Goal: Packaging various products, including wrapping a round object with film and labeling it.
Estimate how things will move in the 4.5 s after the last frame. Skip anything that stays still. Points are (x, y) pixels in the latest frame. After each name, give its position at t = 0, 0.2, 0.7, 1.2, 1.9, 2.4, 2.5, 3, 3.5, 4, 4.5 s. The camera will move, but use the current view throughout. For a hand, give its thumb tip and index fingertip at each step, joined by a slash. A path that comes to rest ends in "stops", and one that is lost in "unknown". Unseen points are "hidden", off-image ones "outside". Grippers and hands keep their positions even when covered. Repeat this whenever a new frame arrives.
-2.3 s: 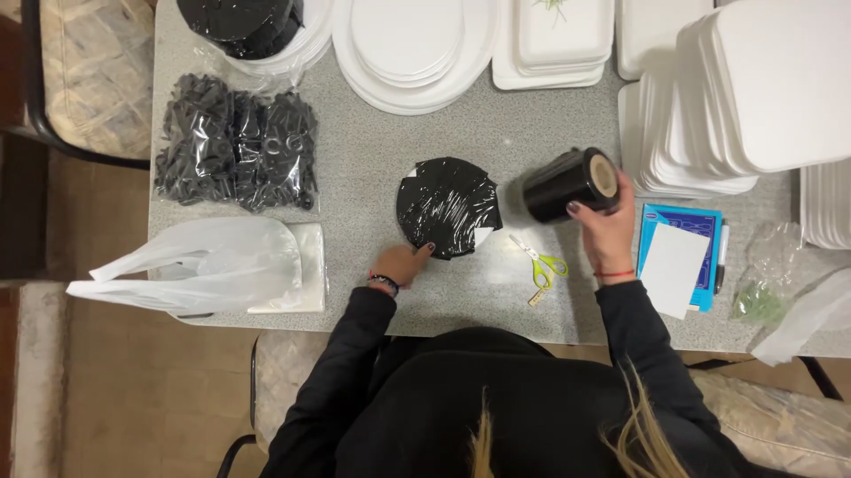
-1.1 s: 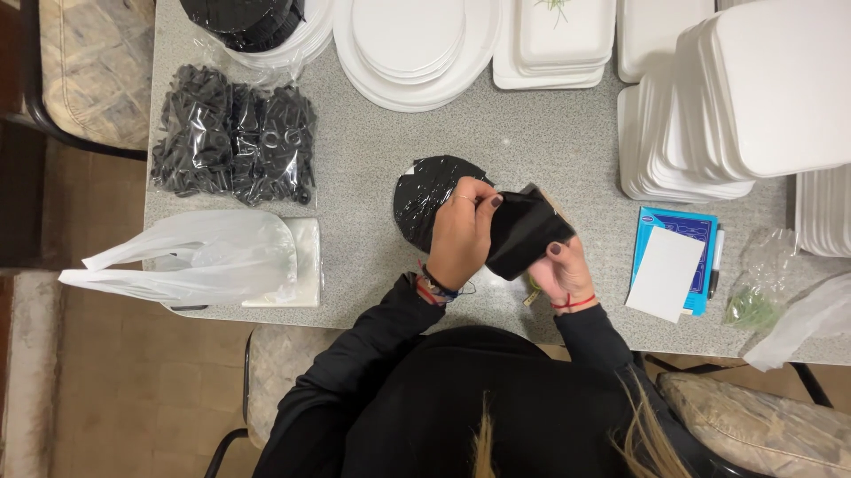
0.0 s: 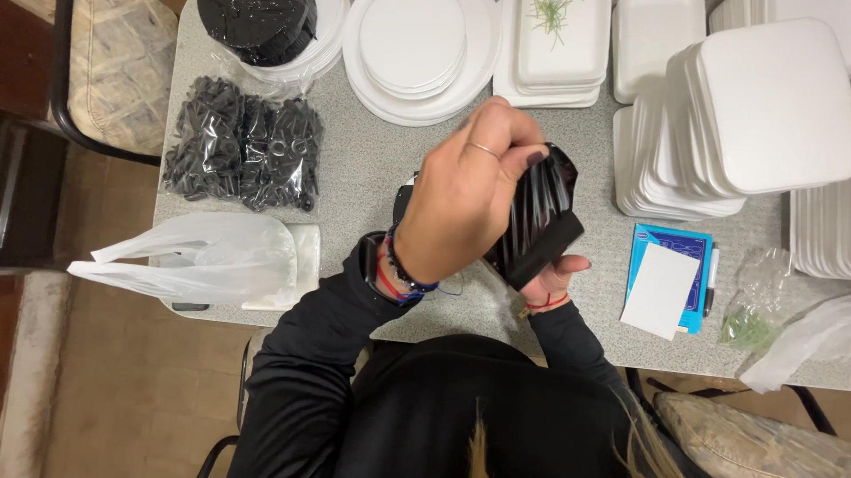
black stretch film roll: (540, 247) (541, 245) (519, 244) (512, 241) (505, 239) (492, 234) stops
left hand: (538, 151)/(523, 140) (513, 135)/(503, 131) (428, 89)/(424, 48) (400, 95)/(401, 95) (384, 92)/(382, 91) (390, 112)/(389, 110) (391, 115)/(391, 112) (394, 123)/(392, 122) (397, 132)/(380, 129) (376, 113)/(373, 114) (436, 171)/(435, 143)
right hand: (583, 264)/(542, 196) (584, 262)/(538, 201) (556, 258)/(534, 230) (540, 253)/(524, 228) (531, 241)/(511, 224) (498, 229)/(495, 221) (495, 227)/(496, 222) (484, 220)/(489, 227) stops

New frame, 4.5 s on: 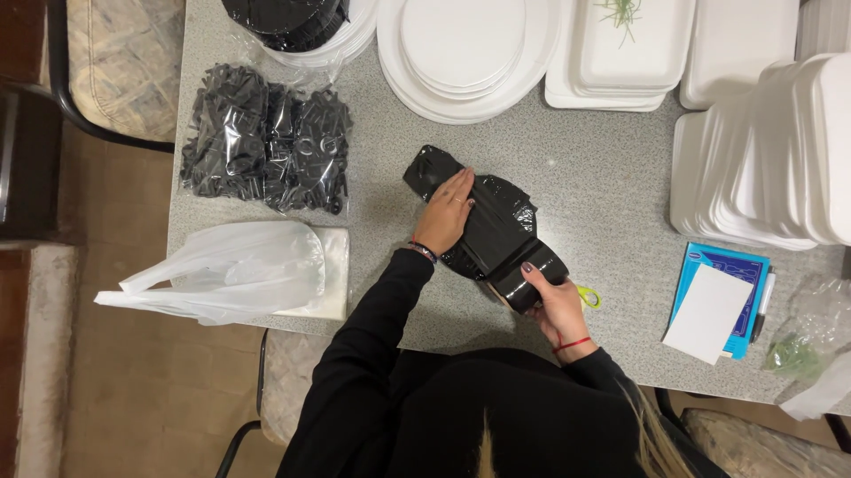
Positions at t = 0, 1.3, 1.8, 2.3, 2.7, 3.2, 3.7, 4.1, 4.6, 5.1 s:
black stretch film roll: (527, 276) (533, 286) (537, 290) (540, 289) (548, 295) (559, 286) (543, 269) (535, 265) hidden hidden
round package wrapped in black film: (484, 226) (484, 228) (488, 231) (489, 233) (484, 238) (473, 236) (477, 229) (485, 237) (498, 257) (518, 288)
left hand: (471, 201)/(472, 171) (451, 192)/(451, 176) (456, 197)/(464, 183) (462, 208)/(469, 201) (465, 228)/(464, 216) (449, 217)/(449, 207) (440, 206)/(443, 200) (449, 214)/(452, 205) (468, 221)/(475, 209) (511, 271)/(520, 242)
right hand: (528, 267)/(529, 266) (542, 283)/(541, 275) (549, 288)/(544, 277) (551, 288)/(545, 278) (553, 294)/(549, 278) (554, 280)/(553, 266) (548, 264)/(542, 247) (536, 254)/(524, 241) (535, 282)/(522, 251) (525, 286)/(528, 261)

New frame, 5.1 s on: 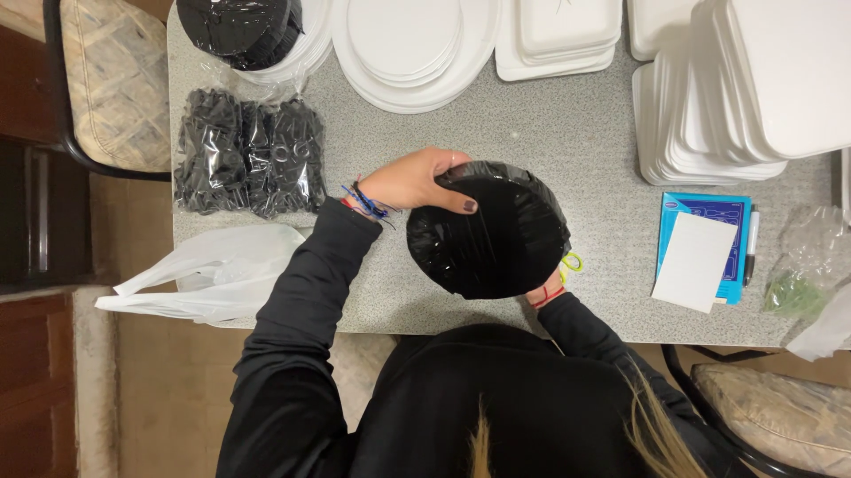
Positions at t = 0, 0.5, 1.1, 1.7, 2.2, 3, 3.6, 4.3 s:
black stretch film roll: hidden hidden (506, 190) (501, 170) (509, 159) (511, 156) (505, 152) (505, 193)
left hand: (473, 207)/(482, 185) (475, 223)/(486, 196) (478, 236)/(481, 193) (478, 235)/(480, 193) (473, 227)/(474, 191) (471, 224)/(473, 191) (473, 215)/(447, 158) (472, 201)/(473, 168)
right hand: (509, 247)/(509, 223) (544, 216)/(521, 207) (525, 206)/(512, 206) (516, 183)/(509, 182) (519, 167)/(508, 164) (523, 154)/(509, 151) (519, 156)/(503, 151) (501, 181)/(487, 163)

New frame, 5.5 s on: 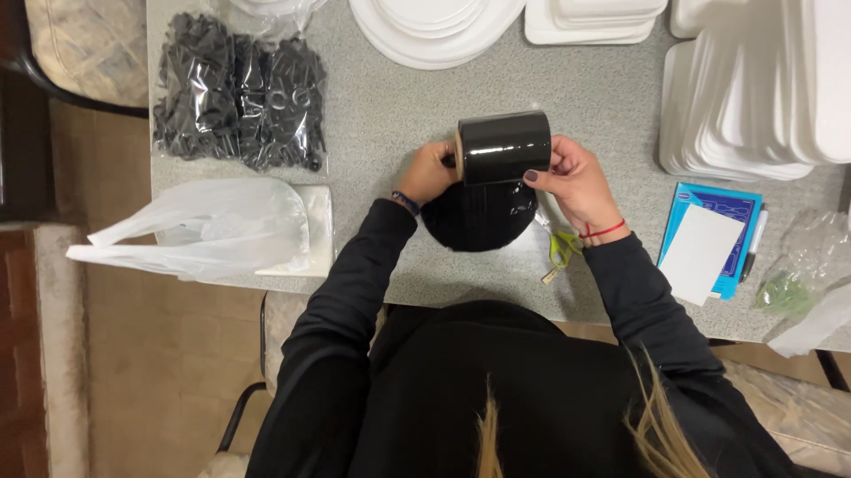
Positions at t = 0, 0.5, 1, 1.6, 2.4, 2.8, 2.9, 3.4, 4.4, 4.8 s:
black stretch film roll: (504, 147) (497, 191) (499, 197) (496, 206) (516, 220) (517, 209) (517, 207) (512, 223) (528, 226) (533, 204)
round package wrapped in black film: (479, 207) (475, 163) (480, 165) (478, 154) (454, 114) (462, 114) (466, 118) (485, 158) (504, 161) (493, 147)
left hand: (473, 170)/(476, 154) (457, 142)/(464, 116) (453, 154)/(459, 117) (445, 173)/(440, 110) (422, 143)/(395, 84) (416, 144)/(392, 85) (418, 148)/(390, 84) (431, 179)/(422, 111) (436, 194)/(468, 151) (456, 203)/(455, 152)
right hand: (527, 178)/(528, 151) (524, 203)/(520, 185) (525, 213)/(522, 193) (524, 220)/(517, 194) (546, 215)/(536, 201) (548, 206)/(537, 186) (547, 205)/(536, 182) (543, 208)/(551, 203) (574, 186)/(562, 180) (569, 225)/(565, 180)

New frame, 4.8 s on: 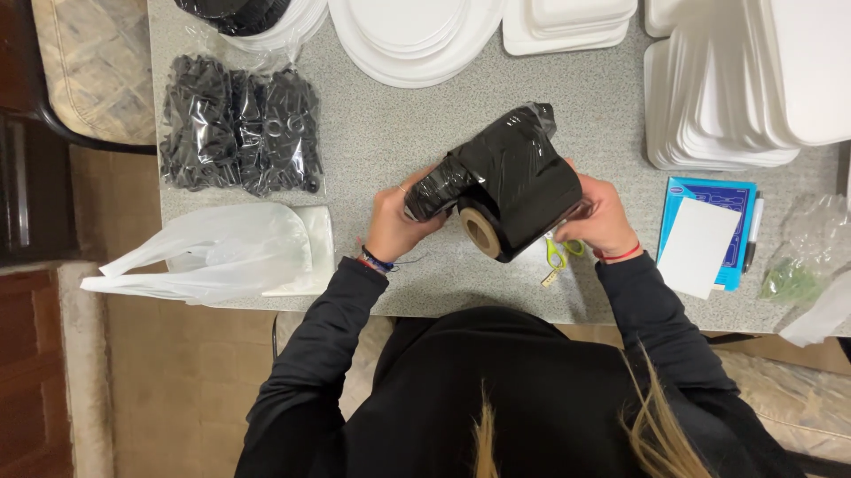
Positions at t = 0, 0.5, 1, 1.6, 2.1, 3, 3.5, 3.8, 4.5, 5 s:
black stretch film roll: (521, 211) (523, 229) (516, 239) (503, 230) (505, 234) (533, 192) (518, 239) (523, 241) (551, 164) (571, 141)
round package wrapped in black film: (476, 159) (459, 142) (450, 129) (447, 128) (477, 141) (449, 181) (461, 187) (447, 165) (466, 174) (489, 183)
left hand: (445, 215)/(439, 166) (441, 205)/(432, 187) (439, 200)/(434, 185) (428, 201)/(416, 174) (424, 199)/(430, 175) (363, 144)/(404, 135) (424, 161)/(410, 120) (407, 121)/(406, 119) (408, 185)/(404, 139) (413, 211)/(451, 206)
right hand: (558, 230)/(550, 186) (568, 241)/(549, 205) (549, 249)/(536, 221) (533, 226)/(528, 213) (528, 221)/(534, 202) (527, 223)/(498, 199) (531, 226)/(513, 196) (544, 226)/(524, 176) (548, 203)/(549, 147) (571, 178)/(561, 142)

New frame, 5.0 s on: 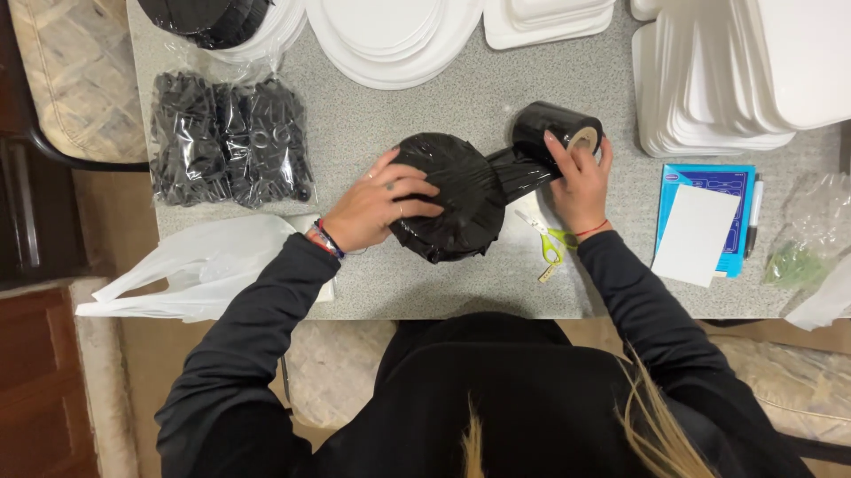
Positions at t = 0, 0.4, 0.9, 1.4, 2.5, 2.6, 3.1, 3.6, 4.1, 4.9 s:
black stretch film roll: (557, 134) (564, 143) (570, 142) (571, 144) (581, 132) (581, 130) (582, 131) (583, 133) (584, 138) (580, 143)
round package wrapped in black film: (445, 197) (437, 202) (423, 210) (488, 207) stops
yellow-green scissors: (547, 235) (547, 235) (547, 235) (547, 235) (580, 229) (580, 226) (571, 207) (571, 209) (572, 210) (572, 218)
left hand: (401, 217)/(437, 209) (401, 234)/(429, 229) (386, 234)/(408, 227) (543, 140)/(583, 128) (567, 115)/(594, 112) (571, 114)/(595, 111) (579, 115)/(597, 109) (578, 117)/(598, 115) (577, 119)/(599, 117) (532, 180)/(545, 171)
right hand: (561, 172)/(547, 136) (552, 194)/(576, 158) (567, 196)/(585, 155) (576, 194)/(582, 154) (576, 244)/(581, 246) (572, 237)/(571, 244) (556, 214)/(564, 230) (557, 221)/(559, 235) (555, 216)/(560, 234) (557, 231)/(556, 239)

